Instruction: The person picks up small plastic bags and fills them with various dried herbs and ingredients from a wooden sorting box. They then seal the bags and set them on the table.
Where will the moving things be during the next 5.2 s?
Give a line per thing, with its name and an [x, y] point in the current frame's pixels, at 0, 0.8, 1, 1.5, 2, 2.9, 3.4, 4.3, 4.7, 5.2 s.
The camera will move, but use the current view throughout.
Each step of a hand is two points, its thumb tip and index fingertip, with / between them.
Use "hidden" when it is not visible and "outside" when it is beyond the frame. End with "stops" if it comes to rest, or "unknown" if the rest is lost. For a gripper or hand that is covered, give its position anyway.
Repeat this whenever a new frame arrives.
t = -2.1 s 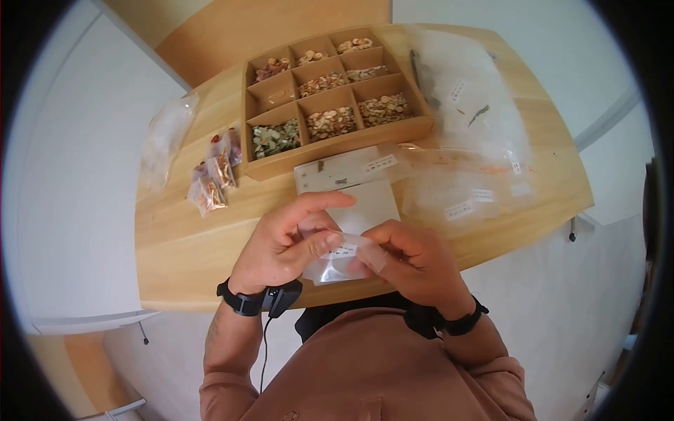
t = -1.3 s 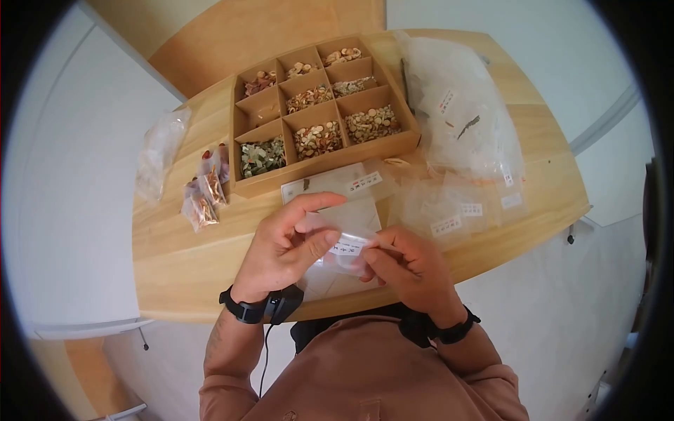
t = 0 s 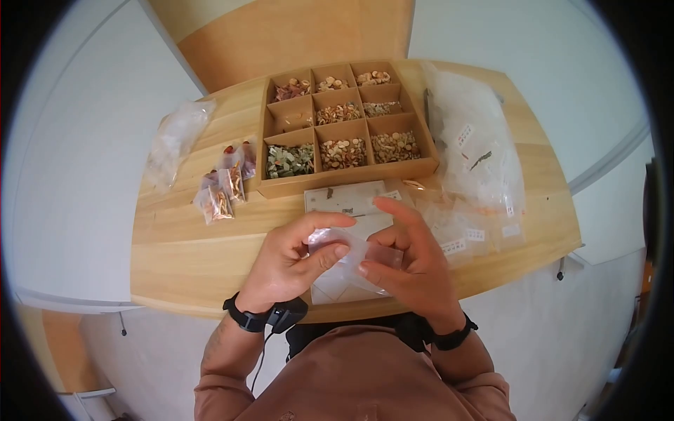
small clear plastic bag with label: [350, 255] [332, 223] [320, 227] [300, 246] [310, 257] [295, 243] [295, 234] [292, 206] stops
left hand: [343, 249]/[347, 221] [328, 233]/[328, 219] [333, 244]/[331, 214] [308, 273]/[334, 225] [309, 285]/[348, 258] [303, 270]/[337, 232] [312, 262]/[333, 233] [301, 241]/[320, 188] [299, 239]/[318, 191] [297, 235]/[316, 185]
right hand: [366, 265]/[376, 209] [340, 217]/[349, 205] [329, 226]/[340, 211] [312, 239]/[318, 224] [304, 249]/[314, 234] [318, 225]/[297, 222] [298, 233]/[275, 216] [332, 121]/[322, 112] [333, 88]/[326, 86] [338, 89]/[327, 91]

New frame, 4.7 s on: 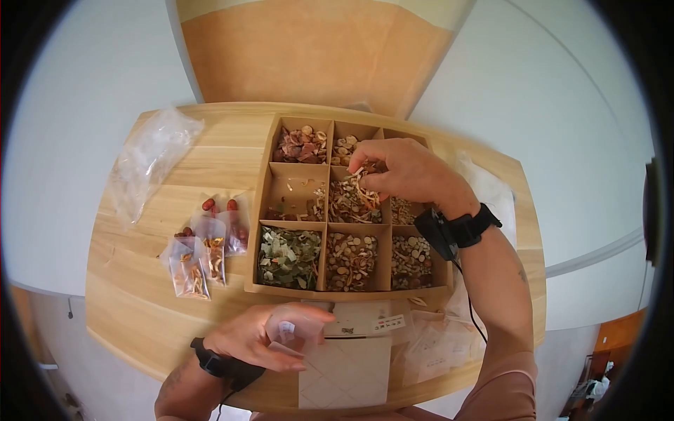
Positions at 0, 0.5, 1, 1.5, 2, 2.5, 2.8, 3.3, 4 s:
small clear plastic bag with label: [294, 328] [293, 327] [293, 331] [286, 324] [277, 319] [286, 314] [289, 320] [292, 332] [298, 334]
pinch of dried orange peel strips: hidden hidden hidden [359, 179] [371, 181] [358, 195] [292, 339] [291, 329] [293, 340]
left hand: [301, 372]/[327, 319] [299, 367]/[326, 314] [298, 370]/[326, 318] [293, 367]/[319, 311] [296, 364]/[316, 292] [307, 359]/[317, 280] [311, 359]/[323, 288] [316, 370]/[329, 304] [318, 369]/[334, 312]
right hand: [369, 181]/[359, 173] [373, 183]/[357, 178] [358, 211]/[341, 184] [354, 190]/[348, 181] [365, 189]/[357, 185] [356, 204]/[343, 196] [305, 345]/[283, 334] [303, 333]/[293, 325] [311, 337]/[304, 327]

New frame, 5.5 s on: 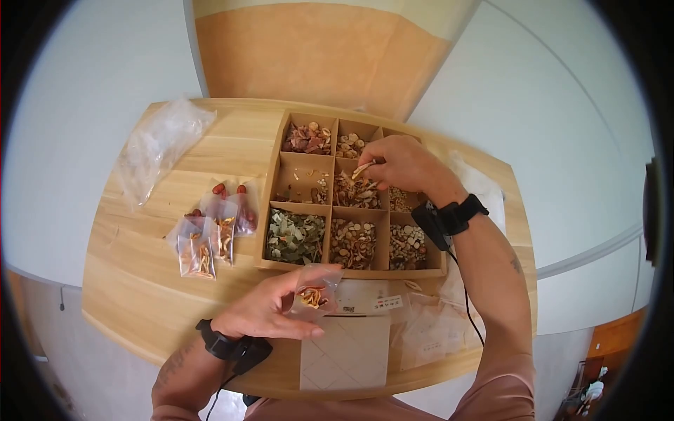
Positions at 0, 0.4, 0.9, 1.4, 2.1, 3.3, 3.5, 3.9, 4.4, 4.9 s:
pinch of dried orange peel strips: hidden hidden hidden hidden [345, 178] [367, 173] [361, 186] [322, 284] [312, 296] [316, 307]
left hand: [321, 336]/[340, 269] [321, 337]/[340, 270] [320, 335]/[338, 273] [319, 334]/[339, 273] [323, 336]/[343, 277] [323, 331]/[336, 260] [320, 329]/[333, 261] [324, 333]/[338, 265] [326, 337]/[344, 284] [329, 335]/[346, 283]
right hand: [367, 172]/[366, 169] [372, 201]/[350, 184] [360, 189]/[352, 174] [351, 187]/[348, 170] [342, 194]/[339, 172] [369, 179]/[365, 171] [364, 196]/[359, 183] [337, 284]/[322, 278] [331, 302]/[304, 291] [326, 305]/[313, 294]

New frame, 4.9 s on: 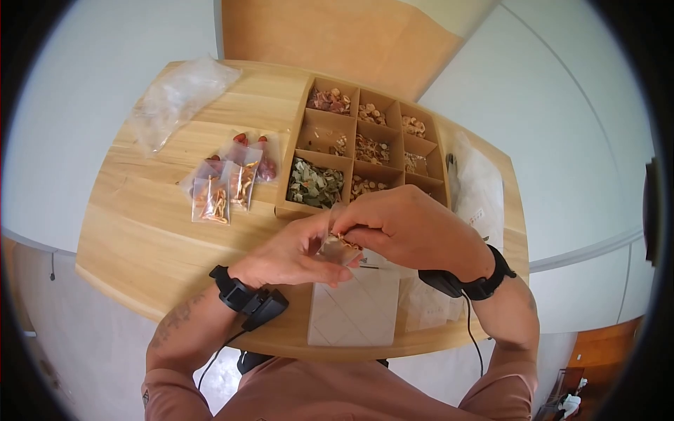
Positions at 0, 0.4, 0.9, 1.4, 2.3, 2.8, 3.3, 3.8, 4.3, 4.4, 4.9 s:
right hand: [353, 240]/[341, 228] [392, 177]/[382, 171] [384, 154]/[375, 135] [370, 159]/[361, 143] [378, 148]/[372, 144] [365, 151]/[364, 145] [361, 144]/[364, 144] [361, 160]/[357, 142] [363, 158]/[359, 146] stops

